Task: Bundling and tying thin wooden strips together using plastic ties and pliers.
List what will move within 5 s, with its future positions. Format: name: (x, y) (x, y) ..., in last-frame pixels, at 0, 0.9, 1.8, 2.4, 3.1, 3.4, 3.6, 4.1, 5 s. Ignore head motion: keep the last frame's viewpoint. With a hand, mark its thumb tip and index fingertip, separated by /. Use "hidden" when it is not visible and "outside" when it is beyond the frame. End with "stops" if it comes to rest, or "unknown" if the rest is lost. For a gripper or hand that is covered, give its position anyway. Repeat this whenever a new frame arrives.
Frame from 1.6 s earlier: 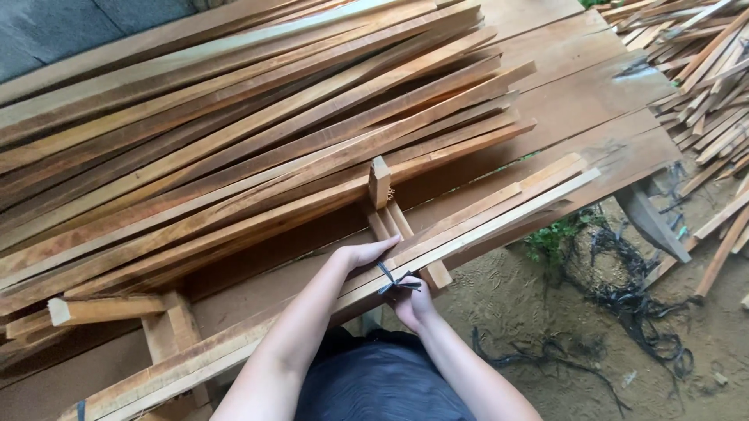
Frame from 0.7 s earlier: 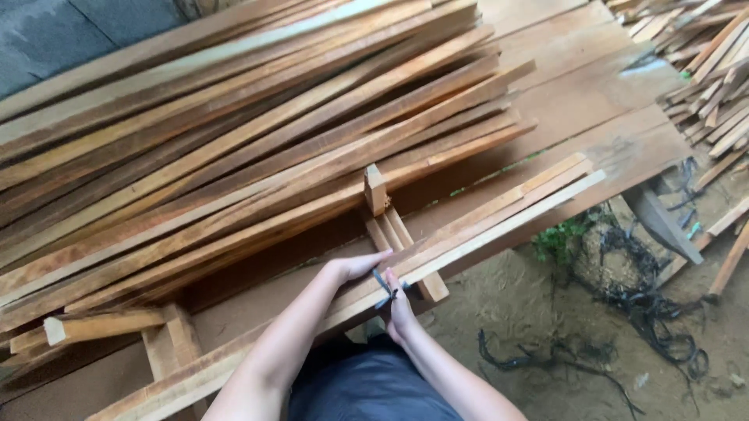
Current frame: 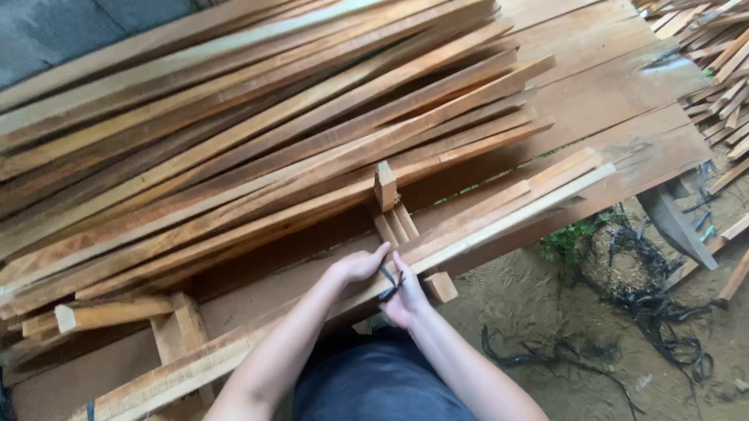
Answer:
tied bundle of thin wooden strips: (253, 347) (254, 344) (250, 339) (213, 346) (200, 363) (189, 370) (180, 374) (176, 375) (248, 346)
left hand: (390, 246)/(374, 270) (297, 340)/(290, 299) (268, 336)/(244, 303) outside outside/(88, 411) outside/(80, 407) outside/(77, 409) outside (246, 365)/(232, 325)
right hand: (396, 250)/(372, 264) (330, 328)/(316, 288) (293, 318)/(298, 286) (82, 408)/(106, 386) (43, 420)/(107, 395) outside/(88, 406) outside/(75, 412) (74, 400)/(108, 377) (302, 340)/(291, 304)

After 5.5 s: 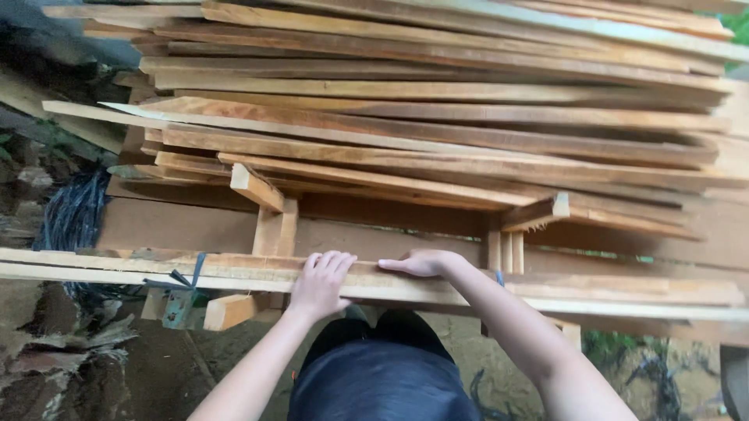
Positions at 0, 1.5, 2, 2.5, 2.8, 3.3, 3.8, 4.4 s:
tied bundle of thin wooden strips: (356, 282) (371, 244) (375, 261) (377, 261) (380, 258) (387, 256) (378, 252) (365, 242)
left hand: (347, 298)/(353, 254) (385, 260)/(375, 275) (444, 301)/(445, 237) (439, 299)/(448, 240) (474, 248)/(456, 230) (502, 235)/(459, 242) (472, 238)/(465, 220) (399, 283)/(412, 244)
right hand: (378, 259)/(396, 271) (413, 235)/(414, 230) (538, 279)/(487, 291) (535, 267)/(500, 284) (541, 267)/(504, 281) (534, 270)/(498, 274) (522, 261)/(490, 282) (406, 226)/(420, 223)

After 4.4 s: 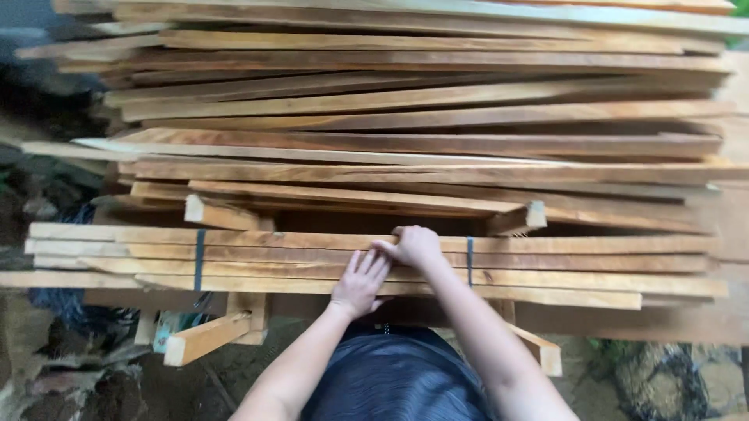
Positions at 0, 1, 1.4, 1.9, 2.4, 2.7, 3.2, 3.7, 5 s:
tied bundle of thin wooden strips: (339, 262) (310, 267) (295, 277) (290, 269) (293, 267) (330, 271) (335, 276) (335, 279) (338, 322)
left hand: (380, 300)/(388, 260) (140, 271)/(136, 300) (152, 262)/(159, 289) (132, 267)/(161, 281) (143, 285)/(177, 285) (228, 344)/(236, 348) (343, 289)/(339, 284) (345, 242)/(327, 252) (337, 336)/(326, 305)
right hand: (378, 243)/(396, 238) (171, 263)/(184, 230) (136, 260)/(184, 244) (126, 253)/(179, 247) (210, 269)/(202, 250) (363, 266)/(371, 239) (379, 254)/(412, 259) (384, 266)/(415, 255) (406, 343)/(422, 306)

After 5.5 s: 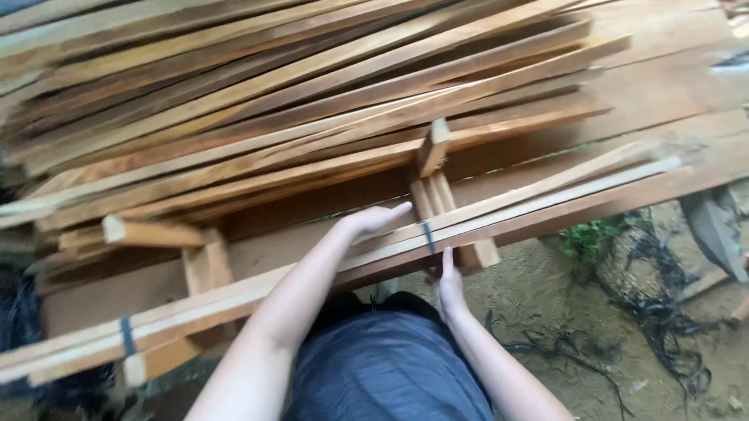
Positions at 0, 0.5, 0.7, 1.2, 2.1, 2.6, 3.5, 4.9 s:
tied bundle of thin wooden strips: (288, 290) (293, 291) (290, 296) (284, 291) (275, 284) (273, 274) (246, 292) (277, 281)
left hand: (407, 205)/(396, 221) (442, 207)/(432, 216) (439, 216)/(431, 223) (393, 244)/(381, 225) (317, 291)/(306, 252) (23, 344)/outside (92, 336)/(112, 335) (223, 278)/(254, 287)
right hand: (444, 245)/(433, 258) (456, 213)/(434, 232) (458, 209)/(429, 224) (401, 269)/(403, 260) (340, 276)/(344, 246) (151, 310)/(159, 291) (35, 341)/(91, 325) (274, 246)/(305, 254)

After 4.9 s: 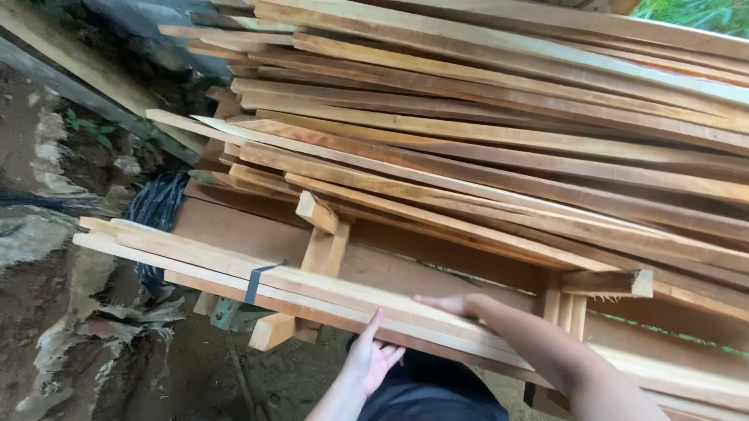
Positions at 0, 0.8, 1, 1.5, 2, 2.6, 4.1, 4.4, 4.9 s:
tied bundle of thin wooden strips: (396, 320) (410, 296) stops
left hand: (376, 310)/(383, 322) (404, 315)/(400, 317) (426, 343)/(422, 345) (406, 314)/(387, 273) (423, 305)/(406, 267) (502, 329)/(502, 287) (267, 324)/(274, 308) (227, 243)/(223, 266) (270, 258)/(281, 259)
right hand: (417, 294)/(427, 307) (459, 280)/(461, 279) (493, 345)/(487, 345) (490, 346)/(521, 322) (546, 376)/(532, 372) (637, 351)/(579, 365) (310, 278)/(311, 259) (240, 241)/(264, 214) (234, 237)/(276, 231)

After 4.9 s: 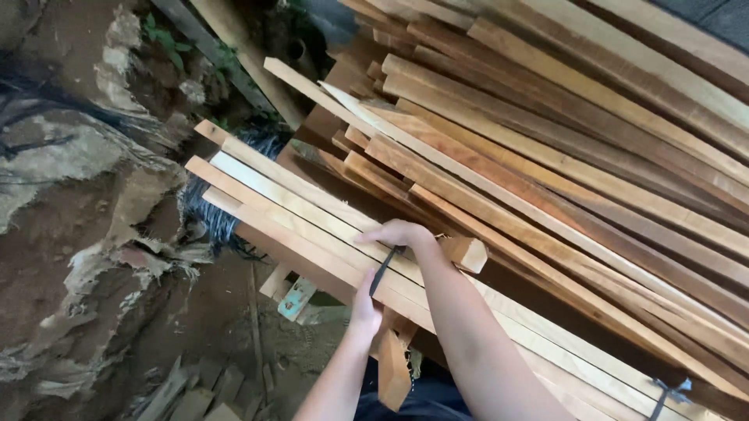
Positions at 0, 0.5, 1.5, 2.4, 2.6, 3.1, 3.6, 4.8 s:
tied bundle of thin wooden strips: (509, 341) (504, 337) (515, 352) (515, 352) (515, 352) (515, 352) (542, 380) (494, 341)
left hand: (373, 263)/(377, 263) (361, 253)/(373, 261) (436, 308)/(445, 271) (570, 379)/(563, 333) (567, 378)/(561, 336) (560, 378)/(562, 337) outside/(637, 393) outside/(578, 382)
right hand: (354, 238)/(380, 233) (354, 235)/(379, 233) (444, 315)/(475, 286) (588, 383)/(620, 366) (587, 383)/(620, 368) (612, 411)/(618, 411) outside outside

